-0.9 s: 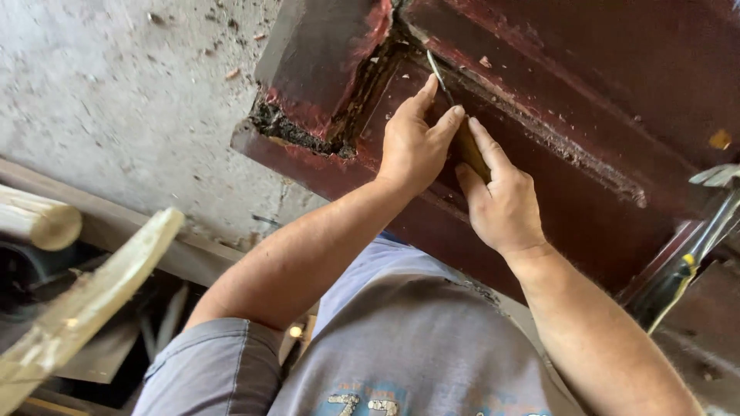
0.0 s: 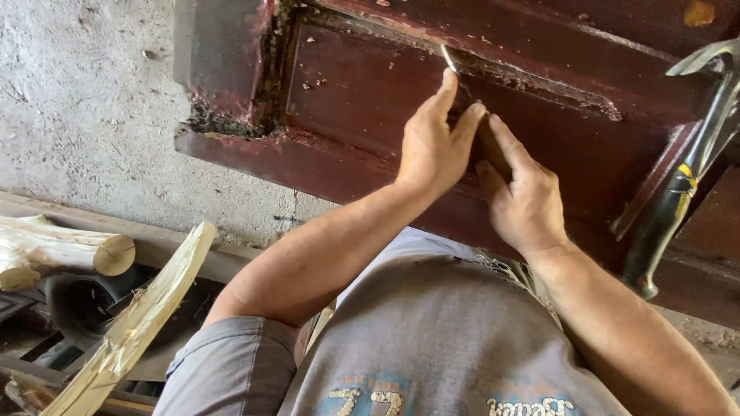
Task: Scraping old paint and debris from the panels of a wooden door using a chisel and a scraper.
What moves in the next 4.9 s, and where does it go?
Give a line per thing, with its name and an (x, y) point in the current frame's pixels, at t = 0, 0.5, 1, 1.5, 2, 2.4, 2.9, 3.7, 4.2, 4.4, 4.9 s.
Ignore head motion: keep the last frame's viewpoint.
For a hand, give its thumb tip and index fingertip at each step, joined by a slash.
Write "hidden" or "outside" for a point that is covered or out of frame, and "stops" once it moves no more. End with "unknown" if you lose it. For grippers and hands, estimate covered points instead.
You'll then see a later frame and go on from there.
wooden-handled chisel: (475, 112) (542, 135) (489, 119) (564, 146) (509, 121) (550, 144) (523, 126) (523, 126) (504, 118) (503, 118) (522, 131)
left hand: (479, 106)/(446, 70) (552, 137)/(521, 97) (492, 121)/(457, 78) (570, 155)/(545, 107) (516, 129)/(482, 84) (556, 158)/(532, 102) (537, 137)/(507, 87) (533, 136)/(504, 87) (512, 130)/(479, 80) (511, 127)/(479, 81) (534, 147)/(503, 94)
right hand: (486, 170)/(493, 118) (538, 197)/(554, 150) (495, 173)/(508, 128) (562, 210)/(588, 162) (517, 180)/(534, 135) (553, 201)/(570, 152) (523, 182)/(539, 139) (519, 182)/(538, 139) (507, 179)/(526, 133) (506, 171)/(520, 127) (524, 194)/(540, 150)

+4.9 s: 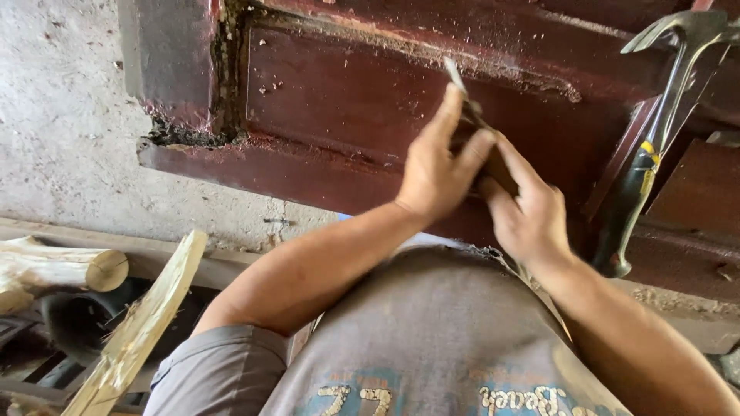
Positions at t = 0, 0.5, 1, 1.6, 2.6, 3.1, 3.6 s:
wooden-handled chisel: (478, 121) (514, 132) (438, 140) (417, 114) (374, 108) (472, 127) (491, 134)
left hand: (491, 137)/(457, 85) (519, 143)/(493, 89) (480, 176)/(473, 135) (401, 156)/(408, 104) (359, 149)/(363, 98) (452, 165)/(471, 115) (471, 169)/(489, 121)
right hand: (485, 185)/(497, 139) (517, 187)/(533, 143) (447, 207)/(465, 154) (430, 133)/(449, 86) (382, 131)/(394, 84) (480, 146)/(489, 104) (501, 153)/(492, 130)

